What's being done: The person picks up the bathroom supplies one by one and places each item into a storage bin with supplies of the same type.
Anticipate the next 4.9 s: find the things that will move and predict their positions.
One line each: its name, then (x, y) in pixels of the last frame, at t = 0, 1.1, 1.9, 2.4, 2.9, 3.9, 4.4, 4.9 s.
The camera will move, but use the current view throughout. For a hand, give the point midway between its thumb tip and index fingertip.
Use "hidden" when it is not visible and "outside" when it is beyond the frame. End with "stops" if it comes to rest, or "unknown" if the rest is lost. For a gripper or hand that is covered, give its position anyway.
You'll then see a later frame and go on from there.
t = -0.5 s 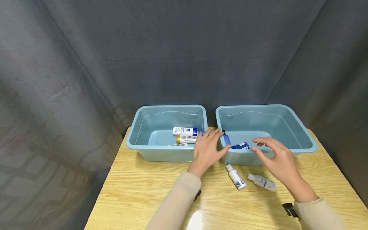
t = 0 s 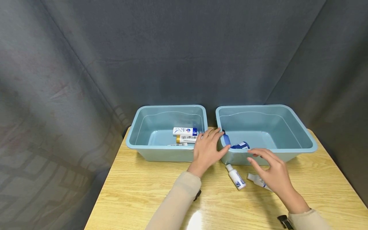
right hand: (252, 158) (241, 172) (237, 174) (237, 175) (236, 174) (236, 177) (237, 178) (239, 180)

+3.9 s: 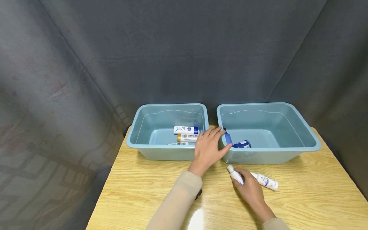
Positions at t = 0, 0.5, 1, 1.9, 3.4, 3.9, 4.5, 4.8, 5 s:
small white bottle with blue label: (237, 176) (238, 177) (239, 178) (252, 176) (276, 154) (275, 146) (275, 139) (274, 136) (273, 135)
right hand: (237, 175) (238, 177) (241, 179) (255, 178) (277, 156) (277, 148) (276, 142) (275, 139) (275, 137)

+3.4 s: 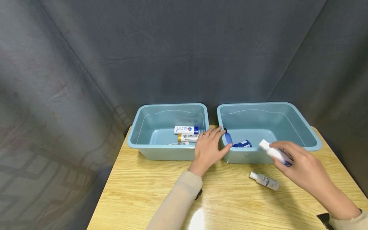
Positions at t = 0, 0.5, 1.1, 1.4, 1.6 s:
small white bottle with blue label: (276, 153) (276, 146) (276, 139) (274, 136) (273, 135)
right hand: (277, 156) (277, 148) (276, 142) (275, 138) (275, 137)

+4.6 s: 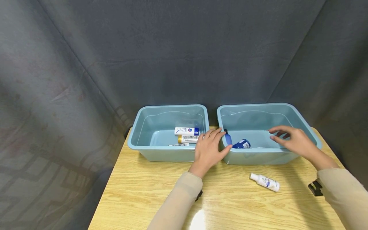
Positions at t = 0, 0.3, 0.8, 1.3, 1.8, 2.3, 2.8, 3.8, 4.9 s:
right hand: (274, 136) (276, 138) (280, 145) (283, 155) (283, 165) (283, 169) (281, 175) (276, 178) (266, 178)

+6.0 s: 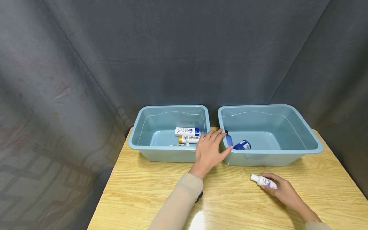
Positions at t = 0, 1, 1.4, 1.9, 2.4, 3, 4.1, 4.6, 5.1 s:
small white bottle with purple print: (264, 181) (269, 181) (270, 182) (274, 180) (281, 179) (288, 172) (298, 154) (296, 146) (295, 141)
right hand: (265, 183) (269, 182) (271, 183) (276, 181) (281, 179) (288, 172) (300, 154) (297, 146) (296, 141)

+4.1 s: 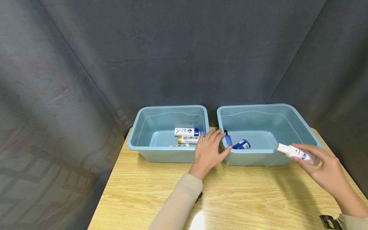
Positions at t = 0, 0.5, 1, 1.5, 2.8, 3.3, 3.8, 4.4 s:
small white bottle with purple print: (297, 153) (295, 145) (294, 140) (291, 137) (284, 136) (284, 136) (276, 141) (268, 139)
right hand: (299, 153) (297, 145) (295, 140) (294, 137) (282, 135) (284, 135) stops

